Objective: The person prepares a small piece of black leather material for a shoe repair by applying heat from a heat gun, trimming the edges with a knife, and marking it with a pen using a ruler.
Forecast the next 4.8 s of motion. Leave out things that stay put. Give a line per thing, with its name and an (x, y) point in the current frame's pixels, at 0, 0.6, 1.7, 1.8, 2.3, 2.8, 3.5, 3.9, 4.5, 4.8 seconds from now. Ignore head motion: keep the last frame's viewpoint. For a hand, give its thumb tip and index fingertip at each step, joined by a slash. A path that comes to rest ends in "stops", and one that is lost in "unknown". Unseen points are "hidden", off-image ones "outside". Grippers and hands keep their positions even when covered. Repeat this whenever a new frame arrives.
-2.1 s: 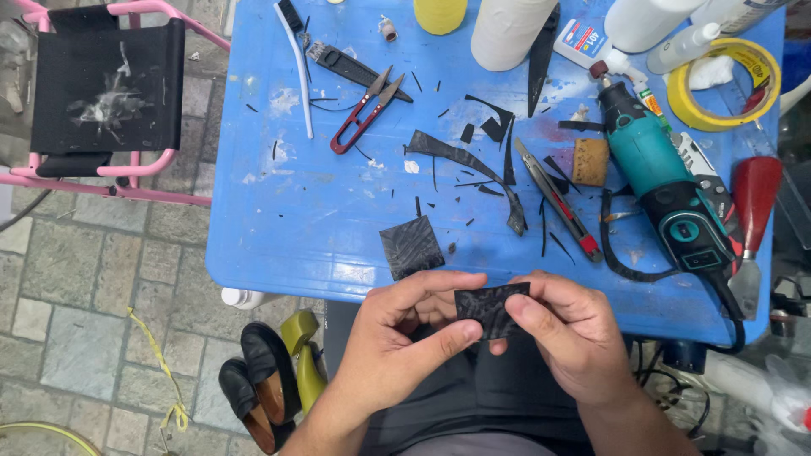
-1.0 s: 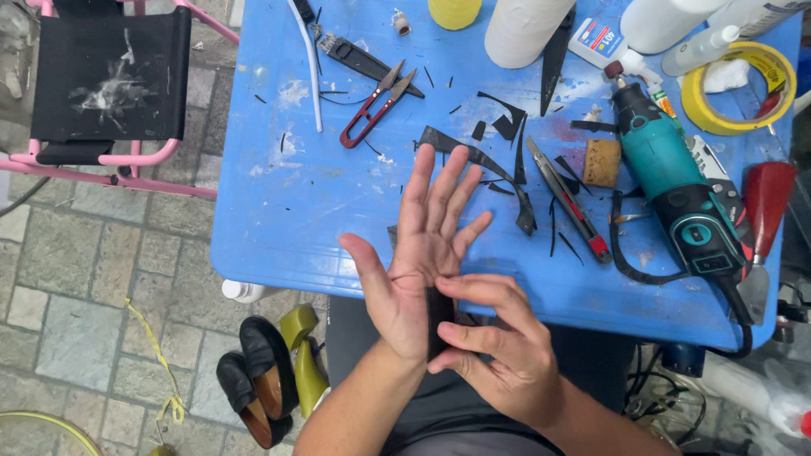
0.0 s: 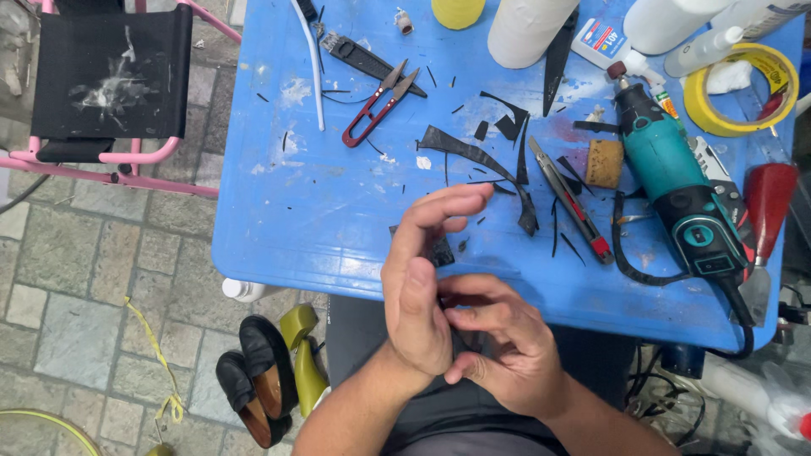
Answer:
narrower black leather patch: (517, 275) (523, 246) (474, 239) stops
square black leather patch: (428, 250) (426, 251) (391, 318) (389, 317) (424, 278) (372, 243) (408, 246) (414, 243) (399, 255) (399, 255)
dark blue heat gun: (684, 361) (684, 361) (684, 361) (684, 361) (684, 361) (684, 361) (684, 361) (700, 339) (796, 434) (782, 383)
left hand: (405, 262)/(460, 210) (440, 277)/(415, 214) (294, 275)/(367, 178) (285, 265)/(363, 175) (447, 307)/(419, 211) (378, 260)/(364, 196) (412, 272)/(416, 208) (419, 276)/(424, 208) (402, 284)/(396, 219) (469, 354)/(493, 280)
right hand: (450, 378)/(453, 320) (527, 278)/(541, 220) (390, 382)/(392, 333) (390, 369)/(394, 329) (471, 290)/(453, 270) (566, 388)/(532, 372) (687, 321)/(671, 323) (696, 339)/(668, 342) (772, 447)/(752, 423) outside

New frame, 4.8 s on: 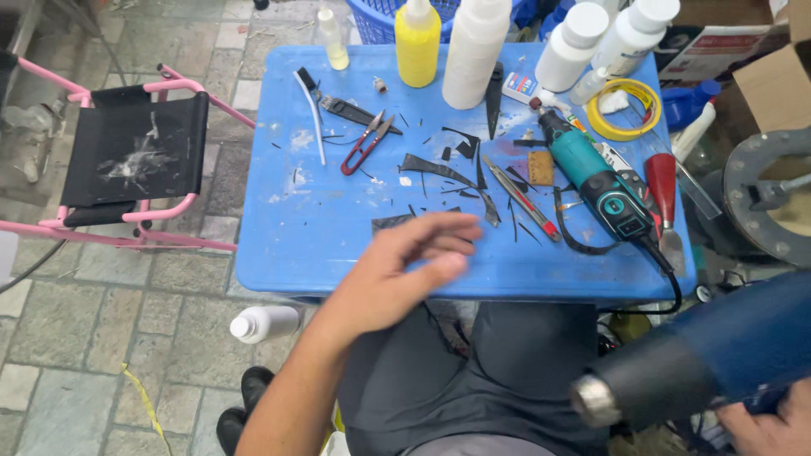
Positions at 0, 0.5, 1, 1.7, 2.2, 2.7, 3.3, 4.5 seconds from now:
dark blue heat gun: (722, 355) (681, 178) (633, 196) (623, 160) (609, 165) (604, 167) (608, 162) (573, 151)
left hand: (460, 266)/(472, 224) (643, 279)/(611, 144) (542, 282)/(537, 124) (391, 268)/(386, 204) (395, 266)/(385, 201) (387, 264)/(380, 200) (388, 265)/(381, 201) (315, 217)/(312, 208)
right hand: (789, 369)/(774, 348) (655, 329)/(690, 305) (567, 166)/(554, 134) (502, 224)/(542, 122) (483, 231)/(517, 131) (479, 252)/(497, 146) (478, 226)/(515, 134) (459, 237)/(476, 140)

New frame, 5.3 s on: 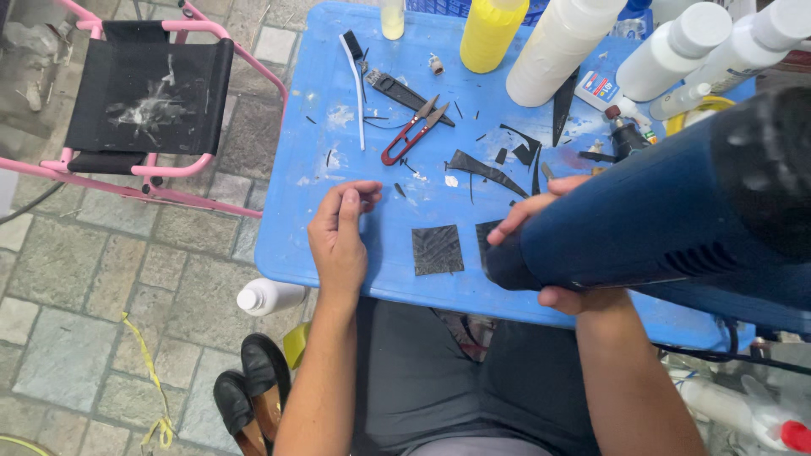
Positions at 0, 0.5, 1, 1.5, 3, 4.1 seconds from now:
dark blue heat gun: (678, 215) (670, 192) (634, 197) (648, 204) (579, 223) (616, 202)
left hand: (353, 189)/(375, 183) (340, 197)/(368, 190) (318, 204)/(347, 192) (317, 202)/(344, 195) (344, 198)/(365, 196) (332, 196)/(354, 194)
right hand: (535, 298)/(560, 184) (530, 258)/(576, 160) (497, 273)/(530, 171) (499, 271)/(535, 165) (467, 279)/(487, 197) (496, 273)/(512, 185)

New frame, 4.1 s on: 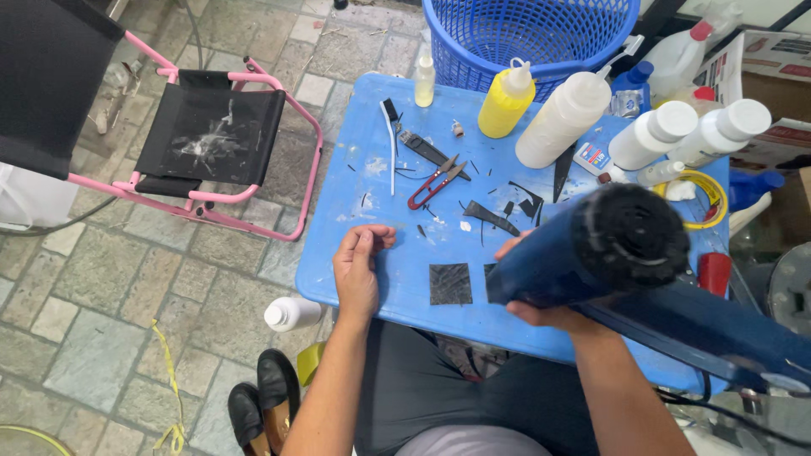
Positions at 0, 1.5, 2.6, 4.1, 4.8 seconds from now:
dark blue heat gun: (608, 260) (614, 253) (629, 246) (652, 255) (631, 245)
left hand: (366, 233)/(384, 232) (371, 232)/(385, 229) (368, 233)/(382, 231) (411, 276)/(414, 268) (395, 272)/(398, 260)
right hand: (504, 312)/(522, 237) (507, 313)/(520, 244) (509, 295)/(535, 226) (534, 295)/(569, 231) (505, 284)/(531, 232)

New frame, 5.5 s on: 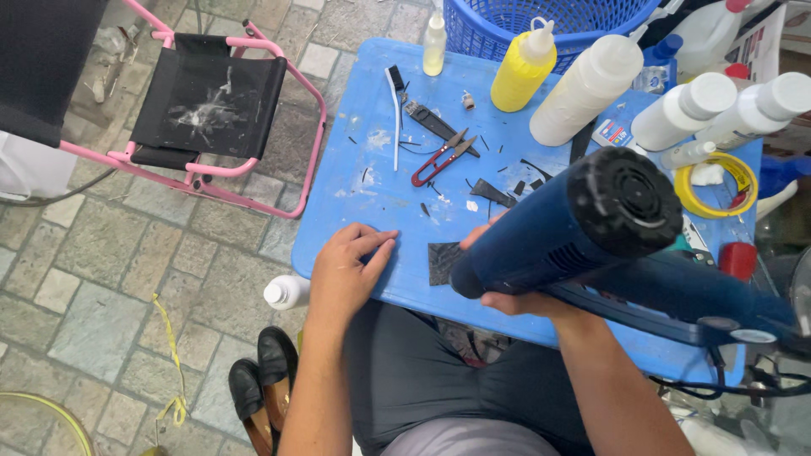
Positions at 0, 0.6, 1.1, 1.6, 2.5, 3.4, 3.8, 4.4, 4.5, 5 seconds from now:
dark blue heat gun: (589, 237) (599, 234) (583, 244) (591, 223) (581, 237) (576, 219) (577, 220) (646, 235) stops
left hand: (389, 244)/(391, 231) (396, 243)/(397, 230) (395, 241)/(396, 234) (391, 244)/(394, 232) (380, 225)/(389, 202) (375, 223)/(385, 200) (373, 223)/(386, 209) (370, 223)/(385, 209) (376, 225)/(387, 211) (377, 226)/(385, 213)
right hand: (471, 304)/(475, 244) (482, 279)/(487, 224) (464, 294)/(475, 235) (477, 304)/(472, 250) (487, 306)/(482, 247) (485, 281)/(484, 227) (480, 276)/(482, 225) (535, 287)/(557, 224) (534, 302)/(536, 236) (530, 294)/(544, 237)

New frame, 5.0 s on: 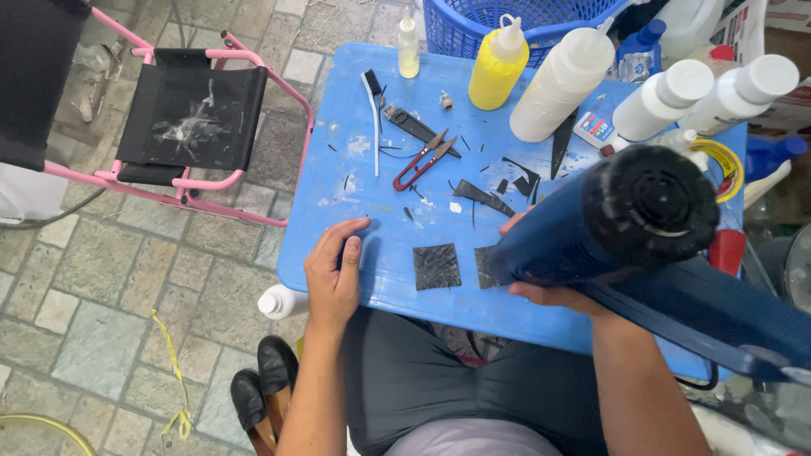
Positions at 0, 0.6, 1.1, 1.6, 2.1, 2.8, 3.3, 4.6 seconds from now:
dark blue heat gun: (623, 234) (622, 233) (640, 208) (592, 219) (651, 228) (597, 218) (566, 229) (636, 219)
left hand: (355, 236)/(363, 222) (346, 237)/(361, 224) (354, 240)/(366, 225) (350, 238)/(365, 223) (339, 238)/(353, 222) (347, 237)/(357, 222) (335, 238)/(350, 223) (332, 245)/(354, 226)
right hand: (510, 297)/(520, 239) (517, 304)/(527, 233) (513, 264)/(551, 191) (474, 268)/(492, 213) (524, 281)/(560, 208) (464, 273)/(493, 200) (463, 301)/(474, 220) (511, 289)/(537, 212)

